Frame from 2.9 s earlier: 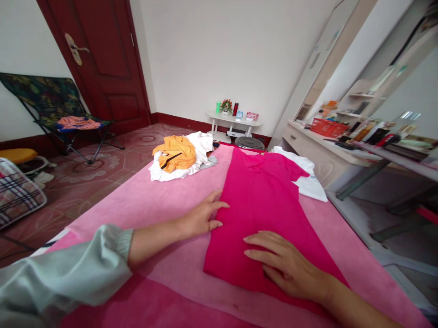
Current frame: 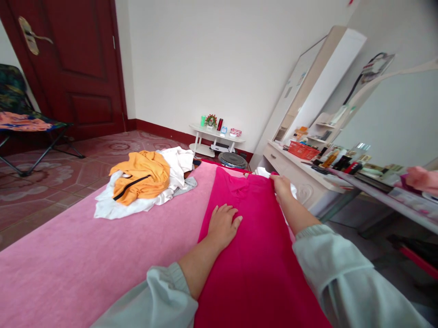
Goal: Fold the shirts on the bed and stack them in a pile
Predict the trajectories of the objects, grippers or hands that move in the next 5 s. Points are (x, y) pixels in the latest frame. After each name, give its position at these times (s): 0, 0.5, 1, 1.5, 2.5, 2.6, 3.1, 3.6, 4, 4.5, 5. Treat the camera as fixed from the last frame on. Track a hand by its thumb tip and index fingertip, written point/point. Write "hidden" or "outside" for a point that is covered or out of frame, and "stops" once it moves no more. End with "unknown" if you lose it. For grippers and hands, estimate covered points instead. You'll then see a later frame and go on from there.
magenta buttoned shirt: hidden (247, 259) (244, 254) (241, 249) (236, 231) (237, 230) (236, 229) (230, 229) stops
left hand: (240, 217)/(239, 212) (239, 219)/(239, 211) (235, 209)/(240, 197) (243, 187)/(243, 188) (232, 196)/(234, 198) (233, 197)/(234, 200) (233, 194)/(236, 195) (220, 189)/(221, 183) (220, 191)/(223, 186) (220, 191)/(220, 183) (220, 196)/(225, 193)

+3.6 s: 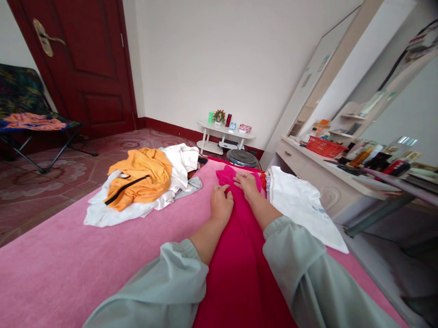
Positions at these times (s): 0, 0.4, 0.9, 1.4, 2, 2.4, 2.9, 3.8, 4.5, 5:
magenta buttoned shirt: (240, 237) (242, 237) (241, 239) (240, 236) (245, 239) (246, 238) (237, 250) stops
left hand: (229, 192)/(230, 185) (229, 194)/(232, 188) (228, 194)/(228, 185) (229, 200)/(234, 196) (240, 202)/(242, 204) (245, 205)/(242, 198) (236, 200)/(238, 193) (235, 268)/(264, 265) (242, 290)/(252, 296) (258, 303)/(263, 300)
right hand: (237, 176)/(236, 175) (244, 189)/(250, 186) (238, 188)/(241, 179) (218, 182)/(218, 183) (254, 181)/(254, 176) (240, 188)/(241, 182) (239, 197)/(241, 187) (280, 256)/(272, 240) (274, 259)/(267, 251) (277, 261)/(270, 263)

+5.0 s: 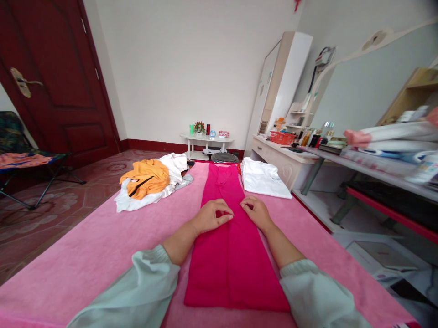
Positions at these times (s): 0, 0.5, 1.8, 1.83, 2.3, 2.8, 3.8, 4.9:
magenta buttoned shirt: (230, 228) (230, 228) (230, 228) (230, 228) (230, 228) (229, 244) (227, 216) (225, 206)
left hand: (231, 217)/(234, 217) (227, 235)/(235, 232) (219, 222)/(225, 225) (216, 223)/(223, 225) (197, 256)/(204, 254) (179, 312)/(195, 324) (209, 187)/(213, 182) (229, 202)/(227, 191)
right hand: (244, 204)/(240, 207) (243, 204)/(240, 207) (248, 211)/(239, 208) (250, 213)/(239, 209) (266, 262)/(249, 257) (276, 309)/(264, 315) (241, 189)/(236, 184) (228, 195)/(232, 187)

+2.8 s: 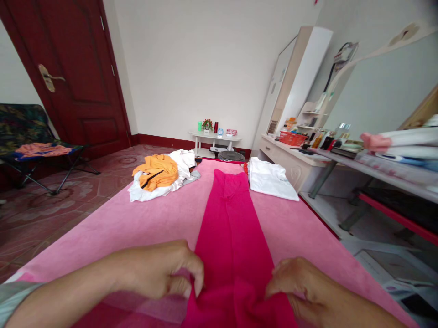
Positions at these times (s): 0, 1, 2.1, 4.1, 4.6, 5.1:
magenta buttoned shirt: (233, 241) (231, 206) (231, 203) (219, 200) (195, 171) (227, 211)
left hand: (188, 295)/(201, 307) (215, 185)/(219, 179) (235, 200)/(233, 190) (203, 208)/(202, 210) (221, 191)/(221, 193) (243, 227)/(243, 229)
right hand: (279, 303)/(267, 308) (247, 188)/(243, 183) (234, 193)/(238, 186) unknown

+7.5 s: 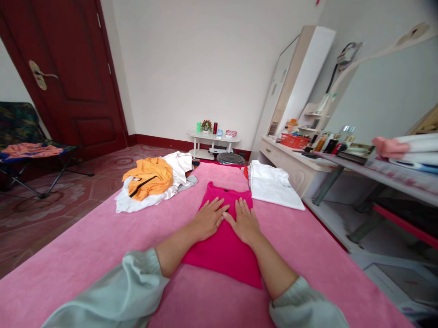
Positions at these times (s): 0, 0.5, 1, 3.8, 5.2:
magenta buttoned shirt: (226, 232) (226, 232) (226, 231) hidden (276, 185)
left hand: (224, 219)/(230, 208) (216, 222)/(209, 206) (205, 223)/(195, 220) (212, 200)/(214, 190) (213, 202)/(216, 198)
right hand: (225, 214)/(236, 202) (238, 214)/(245, 207) (246, 218)/(252, 219) unknown

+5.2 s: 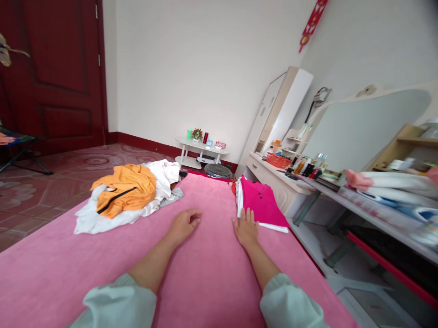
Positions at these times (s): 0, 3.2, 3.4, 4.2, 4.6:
right hand: (235, 218)/(243, 209) (210, 236)/(212, 224) stops

